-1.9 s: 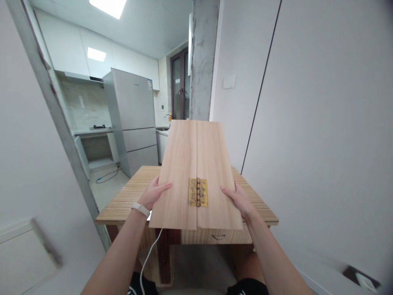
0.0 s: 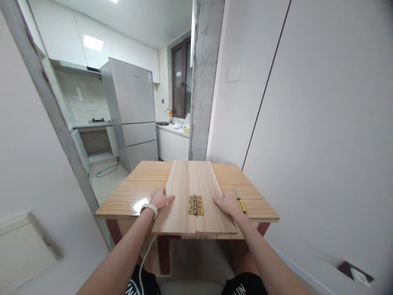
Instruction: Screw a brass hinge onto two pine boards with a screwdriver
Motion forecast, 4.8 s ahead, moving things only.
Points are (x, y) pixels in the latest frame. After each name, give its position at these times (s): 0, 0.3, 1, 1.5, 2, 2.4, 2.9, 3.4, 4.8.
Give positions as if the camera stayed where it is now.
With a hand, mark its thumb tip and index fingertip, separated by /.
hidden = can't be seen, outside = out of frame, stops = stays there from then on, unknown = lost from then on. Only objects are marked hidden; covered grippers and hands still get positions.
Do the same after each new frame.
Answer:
pine boards joined by a brass hinge: (195, 191) (194, 191) (193, 192) (193, 192) (210, 192) (229, 191) (235, 191) stops
yellow and black screwdriver: (240, 202) (235, 194) (214, 193) (213, 196) (234, 196) (254, 196) (261, 197) stops
right hand: (214, 198)/(220, 198) (224, 194)/(230, 193) (217, 198)/(218, 198) (216, 201)/(216, 200) (236, 199)/(237, 200) (255, 199)/(255, 200) (261, 199)/(262, 200) stops

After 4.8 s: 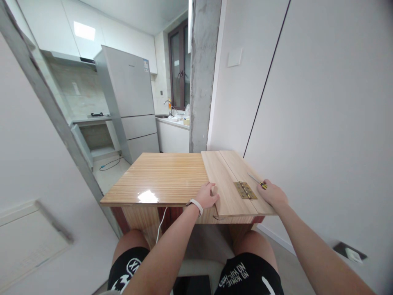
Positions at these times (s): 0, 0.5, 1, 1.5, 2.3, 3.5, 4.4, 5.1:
pine boards joined by a brass hinge: (234, 179) (233, 178) (218, 176) (194, 176) (190, 176) stops
yellow and black screwdriver: (260, 183) (258, 180) (241, 179) (215, 180) (209, 179) (203, 168) (197, 168) (194, 171)
left hand: (218, 196)/(216, 185) (217, 190)/(215, 181) (201, 186)/(199, 178) (174, 186)/(173, 178) (175, 185)/(177, 179) (181, 185)/(183, 180) stops
right hand: (259, 185)/(263, 185) (257, 182)/(258, 182) (241, 182)/(241, 181) (216, 182)/(217, 184) (210, 182)/(212, 183) (204, 165)/(205, 164) (194, 162)/(199, 162) (193, 165)/(194, 164)

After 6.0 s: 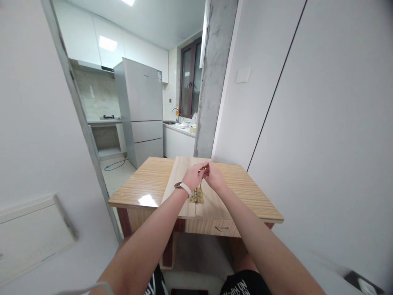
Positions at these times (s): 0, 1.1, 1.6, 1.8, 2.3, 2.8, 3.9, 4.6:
right hand: (202, 174)/(204, 168) (198, 204)/(202, 188) stops

